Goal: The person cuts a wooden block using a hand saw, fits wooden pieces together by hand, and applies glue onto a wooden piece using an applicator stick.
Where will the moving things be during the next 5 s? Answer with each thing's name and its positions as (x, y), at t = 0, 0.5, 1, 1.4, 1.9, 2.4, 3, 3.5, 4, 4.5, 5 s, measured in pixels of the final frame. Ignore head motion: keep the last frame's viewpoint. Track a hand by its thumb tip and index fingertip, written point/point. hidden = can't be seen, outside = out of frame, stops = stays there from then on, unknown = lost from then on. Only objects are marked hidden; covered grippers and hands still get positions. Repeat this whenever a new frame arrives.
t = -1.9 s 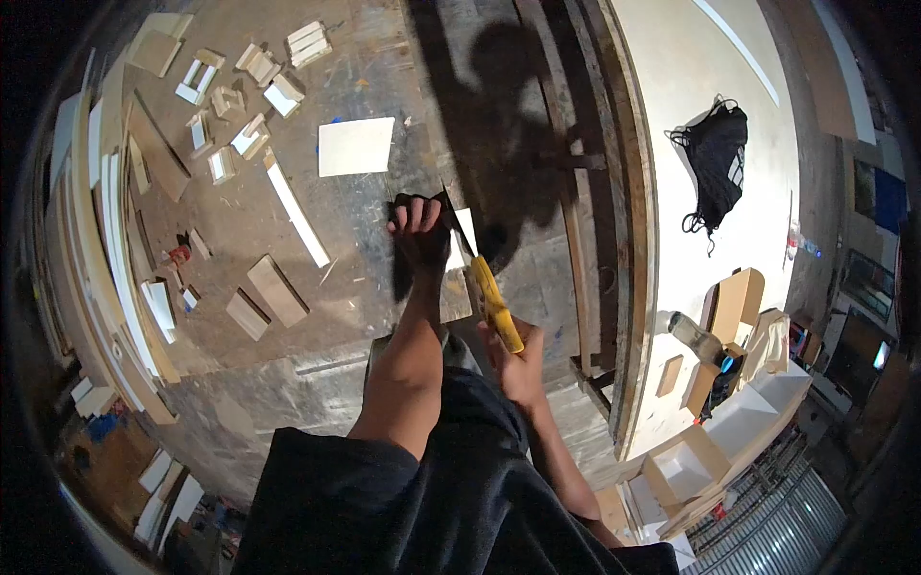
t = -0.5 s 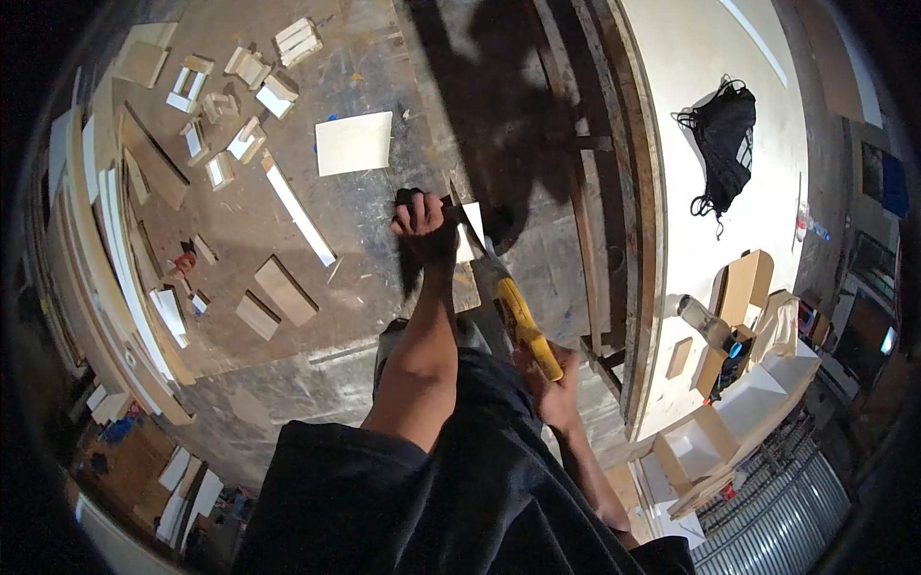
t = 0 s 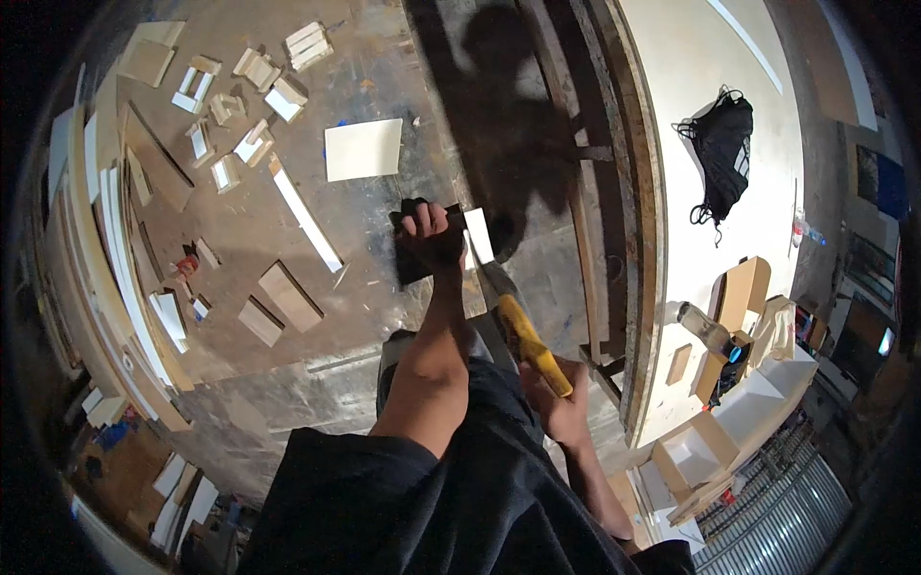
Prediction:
hand saw with yellow handle: (507, 305) (508, 291) (496, 282) (498, 266) (505, 283) (502, 279) (499, 272) (504, 279) (510, 302) (497, 288) (522, 311)
left hand: (443, 209)/(436, 212) (401, 229)/(408, 228) (415, 226)/(416, 227) (447, 216)/(441, 219) (447, 218)/(440, 221) (452, 215)/(442, 209) (459, 216)/(453, 216) (450, 217)/(442, 218) stops
right hand: (521, 365)/(525, 370) (521, 350)/(522, 361) (511, 344)/(508, 346) (510, 328)/(508, 331) (513, 341)/(513, 343) (513, 338)/(510, 339) (516, 315)/(520, 306) (515, 336)/(512, 341) (517, 368)/(521, 358) (503, 347)/(505, 347) (525, 374)/(527, 378)

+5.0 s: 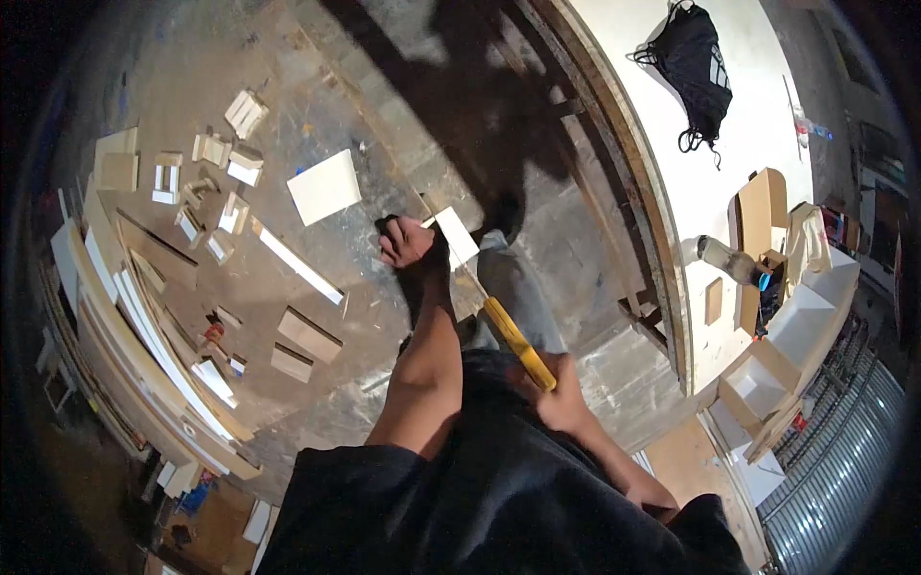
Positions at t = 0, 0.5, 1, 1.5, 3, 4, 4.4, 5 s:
hand saw with yellow handle: (491, 305) (482, 290) (492, 301) (481, 289) (496, 313) (488, 298) (482, 291) (494, 311)
right hand: (505, 367)/(513, 369) (493, 350)/(505, 354) (506, 364)/(508, 360) (492, 344)/(500, 335) (508, 373)/(515, 376) (503, 360)/(512, 360) (498, 346)/(504, 339) (517, 354)/(525, 358)

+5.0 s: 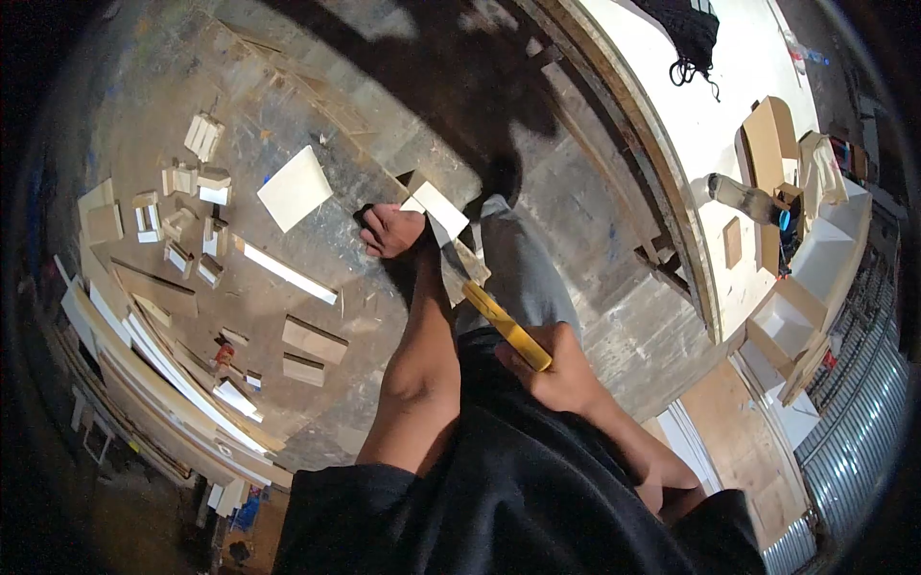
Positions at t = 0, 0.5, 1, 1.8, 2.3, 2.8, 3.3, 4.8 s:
hand saw with yellow handle: (476, 296) (493, 294) (484, 284) (502, 304) (489, 283) (497, 289) (482, 280) (444, 189)
right hand: (509, 341)/(520, 344) (519, 354)/(527, 354) (500, 334)/(511, 332) (522, 359)/(530, 357) (508, 342)/(517, 339) (521, 350)/(527, 345) (498, 334)/(515, 334) (437, 202)/(457, 210)

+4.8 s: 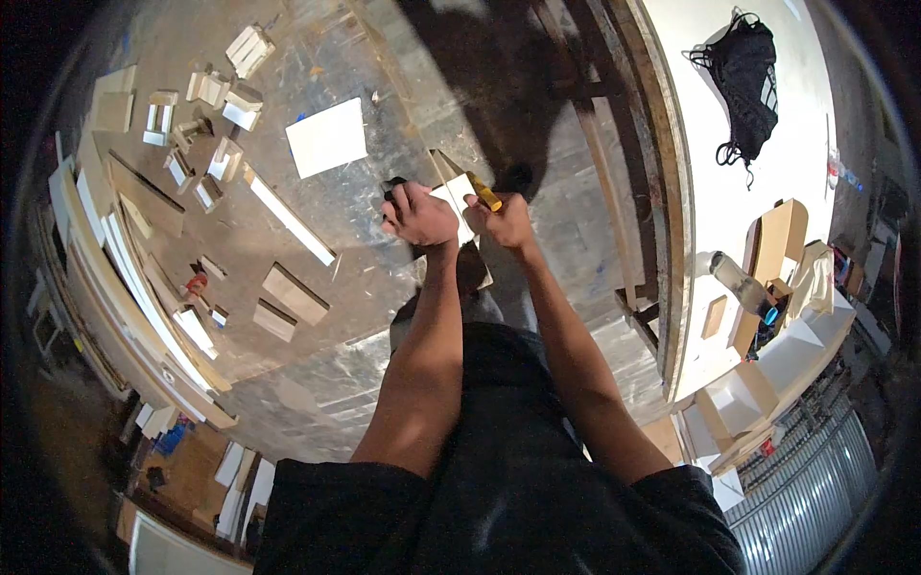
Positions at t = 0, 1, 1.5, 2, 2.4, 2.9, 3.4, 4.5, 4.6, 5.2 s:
hand saw with yellow handle: (479, 188) (490, 204) (494, 208) (502, 216) (548, 230) (536, 231) (505, 260) (532, 262) (536, 267) (528, 272)
wide pale wooden board: (450, 206) (449, 211) (449, 211) (446, 212) (448, 212) (393, 238) (380, 237) stops
narrow pale wooden piece: (466, 200) (467, 205) (467, 203) (477, 201) (529, 216) (514, 239) (485, 294) (447, 260) (450, 257) (450, 240)
left hand: (422, 192)/(426, 190) (422, 196)/(424, 190) (423, 194)/(426, 189) (422, 195)/(423, 190) (422, 199)/(423, 192) (361, 224)/(358, 212) (484, 294)/(476, 279) (441, 259)/(431, 248) (453, 263)/(438, 244) (467, 252)/(438, 235)
right hand: (469, 199)/(484, 212) (471, 215)/(484, 223) (472, 218)/(477, 220) (478, 223)/(484, 231) (528, 244)/(531, 249) (532, 266)/(535, 259) (511, 297)/(518, 285) (528, 297)/(531, 300) (534, 299)/(537, 307) (532, 306)/(534, 315)

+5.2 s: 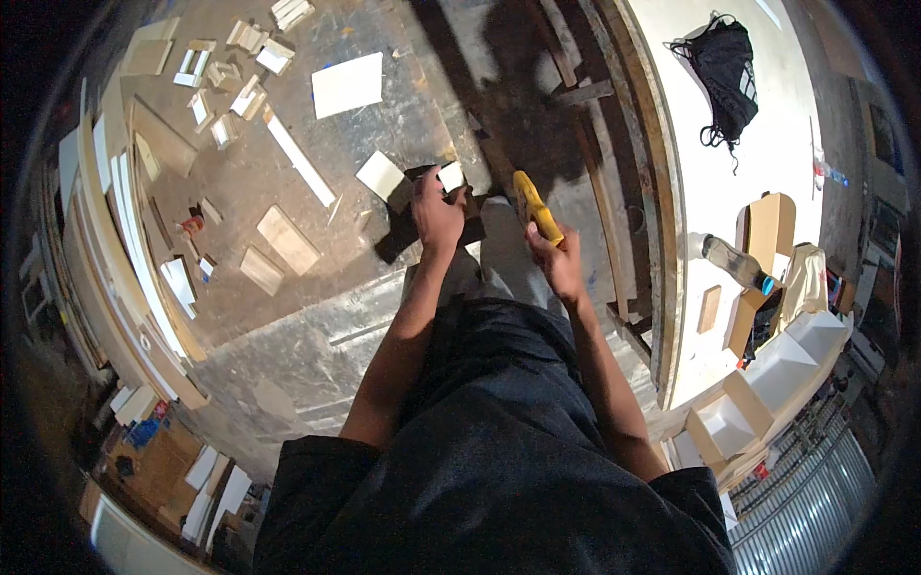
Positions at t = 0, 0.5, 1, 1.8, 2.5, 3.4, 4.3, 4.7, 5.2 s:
hand saw with yellow handle: (525, 191) (498, 187) (481, 191) (471, 175) (493, 158) (492, 187) (487, 163) (486, 189) (486, 206)
narrow pale wooden piece: (450, 178) (463, 195) (461, 191) (462, 192) (460, 189) (473, 176) (454, 188) (459, 209) (435, 264)
left hand: (465, 191)/(439, 172) (432, 189)/(433, 167) (446, 179)/(444, 171) (453, 183)/(445, 173) (434, 179)/(433, 170) (468, 193)/(454, 183) (458, 207)/(443, 193) (459, 227)/(441, 204) (433, 286)/(425, 265)
right hand: (529, 224)/(531, 239) (510, 232)/(508, 242) (488, 239)/(492, 249) (481, 225)/(481, 230) (498, 176)/(495, 186) (474, 205)/(486, 203) (467, 171)/(484, 179) (476, 198)/(485, 206) (486, 229)/(500, 228)

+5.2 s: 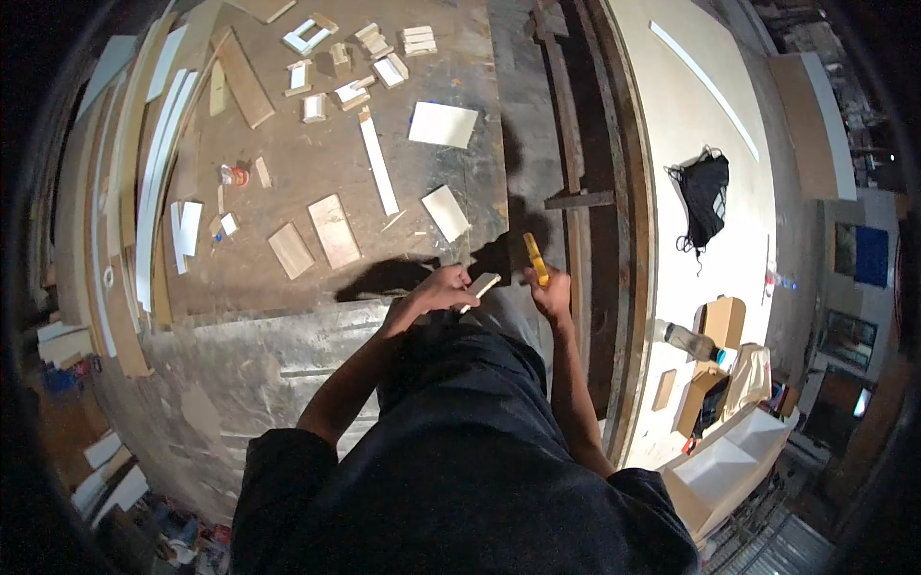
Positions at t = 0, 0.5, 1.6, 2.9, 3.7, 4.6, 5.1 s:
hand saw with yellow handle: (532, 252) (439, 232) (225, 247) (241, 227) stops
narrow pale wooden piece: (481, 287) (372, 295) (166, 302) (205, 245) (218, 256) (198, 266) (130, 210)
wooden sanding block: (334, 230) (334, 230) (334, 230) (262, 229) (301, 244) (267, 185) (195, 251)
left hand: (476, 304)/(469, 288) (372, 295)/(385, 295) (161, 301)/(172, 286) (192, 238)/(216, 259) (207, 249)/(219, 260) (179, 258)/(206, 278) (122, 231)/(137, 225)
right hand: (526, 270)/(533, 274) (462, 320)/(484, 312) (261, 229)/(256, 218) (223, 280)/(228, 209) (269, 306)/(276, 233) (237, 239)/(236, 174) (163, 306)/(159, 233)

